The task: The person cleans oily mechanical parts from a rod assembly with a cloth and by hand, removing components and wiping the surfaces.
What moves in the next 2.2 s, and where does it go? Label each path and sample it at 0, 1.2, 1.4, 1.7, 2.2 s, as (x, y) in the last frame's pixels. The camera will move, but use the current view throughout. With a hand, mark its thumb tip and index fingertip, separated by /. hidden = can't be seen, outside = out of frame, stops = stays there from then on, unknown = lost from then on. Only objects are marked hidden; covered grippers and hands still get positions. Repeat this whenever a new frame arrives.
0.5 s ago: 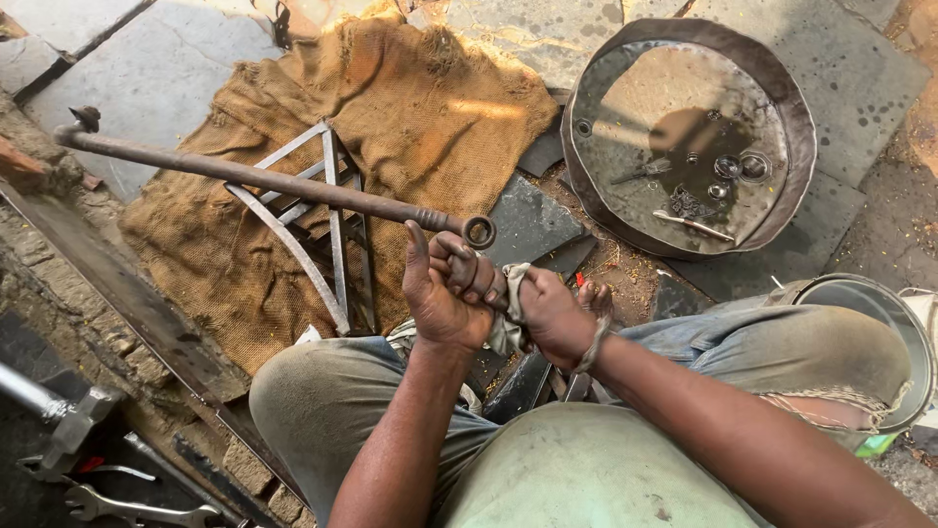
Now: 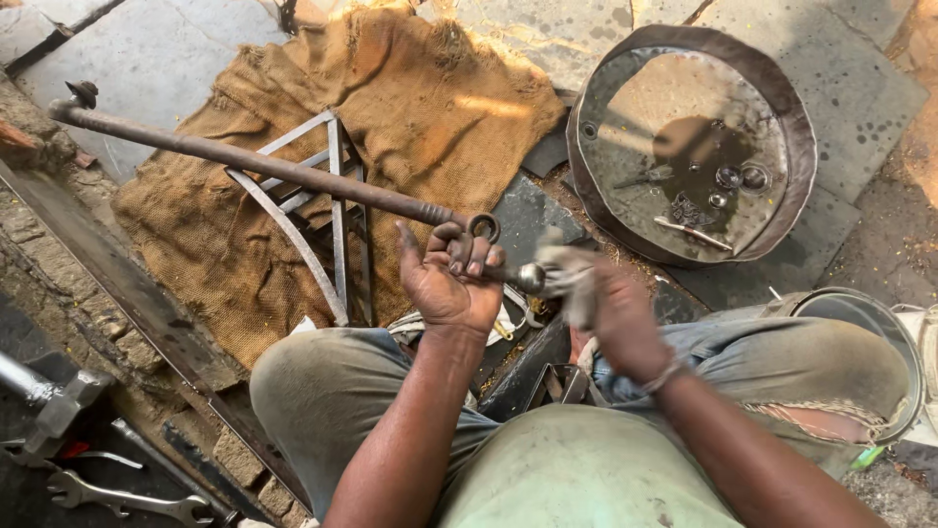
metal ball stud: (516, 276) (549, 247) (548, 249) (553, 267) (495, 253)
greasy grey cloth rag: (572, 285) (551, 280) (552, 279) (566, 282) (499, 289)
left hand: (391, 229)/(450, 236) (533, 257)/(549, 228) (530, 260)/(554, 231) (543, 279)/(559, 254) (468, 245)/(502, 240)
right hand: (585, 268)/(551, 265) (547, 277)/(543, 257) (548, 275)/(547, 266) (570, 287)/(560, 282) (512, 308)/(504, 294)

